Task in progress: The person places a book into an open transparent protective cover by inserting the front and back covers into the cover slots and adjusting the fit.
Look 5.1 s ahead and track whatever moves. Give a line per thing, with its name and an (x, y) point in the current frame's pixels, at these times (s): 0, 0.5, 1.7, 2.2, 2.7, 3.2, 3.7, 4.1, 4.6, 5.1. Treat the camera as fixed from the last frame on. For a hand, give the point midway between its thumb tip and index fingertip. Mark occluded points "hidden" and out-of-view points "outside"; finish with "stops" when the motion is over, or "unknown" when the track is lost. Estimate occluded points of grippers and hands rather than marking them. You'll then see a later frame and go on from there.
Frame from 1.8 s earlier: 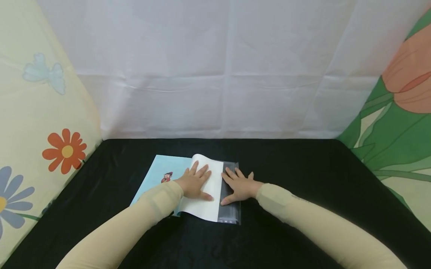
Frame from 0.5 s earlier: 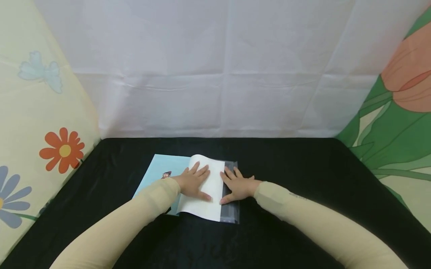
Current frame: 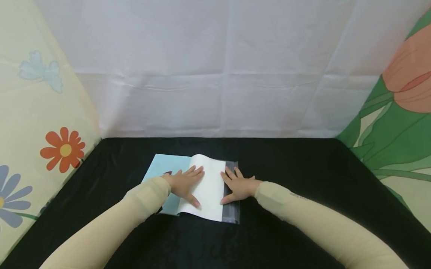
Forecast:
blue illustrated book: (186, 185) (186, 185) (185, 185) (185, 184) (185, 184) (186, 182) (185, 181) (185, 179) (182, 180) (178, 180)
transparent book cover: hidden hidden (232, 191) (232, 191) (231, 189) (227, 178) (218, 170) (211, 167) (201, 165) (195, 166)
left hand: (212, 189) (214, 192) (214, 190) (212, 189) (210, 189) (201, 174) (199, 170) (200, 162) (201, 153) (202, 151)

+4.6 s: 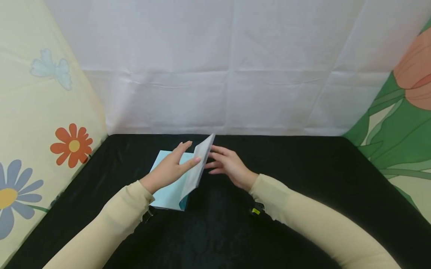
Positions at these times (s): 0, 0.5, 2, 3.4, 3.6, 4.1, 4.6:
blue illustrated book: (186, 176) (182, 177) (177, 174) (170, 173) (170, 173) (168, 176) (170, 178)
transparent book cover: (205, 162) (198, 163) (181, 172) (170, 173) (170, 173) (168, 176) (170, 178)
left hand: (204, 150) (205, 148) (185, 158) (159, 167) (157, 169) (153, 173) (162, 182)
right hand: (218, 150) (209, 159) (213, 173) (225, 173) stops

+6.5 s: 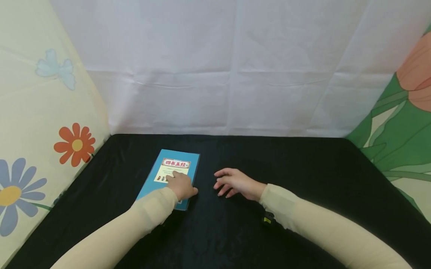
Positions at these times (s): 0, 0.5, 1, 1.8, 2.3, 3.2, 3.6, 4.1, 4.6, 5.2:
blue illustrated book: (170, 177) (170, 177) (173, 173) (190, 153) (188, 171) (203, 163) (205, 158) (211, 149) (212, 153) (215, 157)
transparent book cover: (170, 177) (170, 177) (173, 173) (190, 153) (188, 171) (203, 163) (205, 158) (211, 149) (212, 153) (215, 157)
left hand: (200, 187) (201, 182) (198, 182) (198, 163) (194, 155) (200, 146) (198, 145) (198, 145) (199, 149) (200, 155)

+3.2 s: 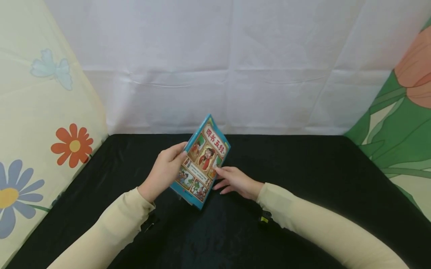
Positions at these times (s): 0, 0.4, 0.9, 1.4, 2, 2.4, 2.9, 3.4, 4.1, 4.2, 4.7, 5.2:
blue illustrated book: (201, 162) (203, 158) (208, 148) (210, 152) (213, 156) (216, 158) (220, 160) (220, 161) (221, 168) (221, 169) (221, 173) (222, 175)
transparent book cover: (201, 162) (203, 158) (208, 148) (210, 152) (213, 156) (216, 158) (220, 160) (220, 161) (221, 168) (221, 169) (221, 173) (222, 175)
left hand: (197, 145) (196, 144) (195, 144) (196, 148) (198, 155) (200, 158) (203, 163) (206, 165) (208, 172) (208, 173) (208, 176) (209, 179)
right hand: (224, 169) (225, 165) (231, 154) (239, 157) (244, 156) (247, 155) (250, 154) (251, 154) (250, 162) (250, 163) (251, 166) (250, 171)

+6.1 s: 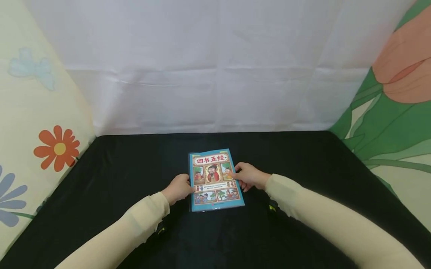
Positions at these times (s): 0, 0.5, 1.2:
left hand: (203, 187) (201, 183) (200, 169)

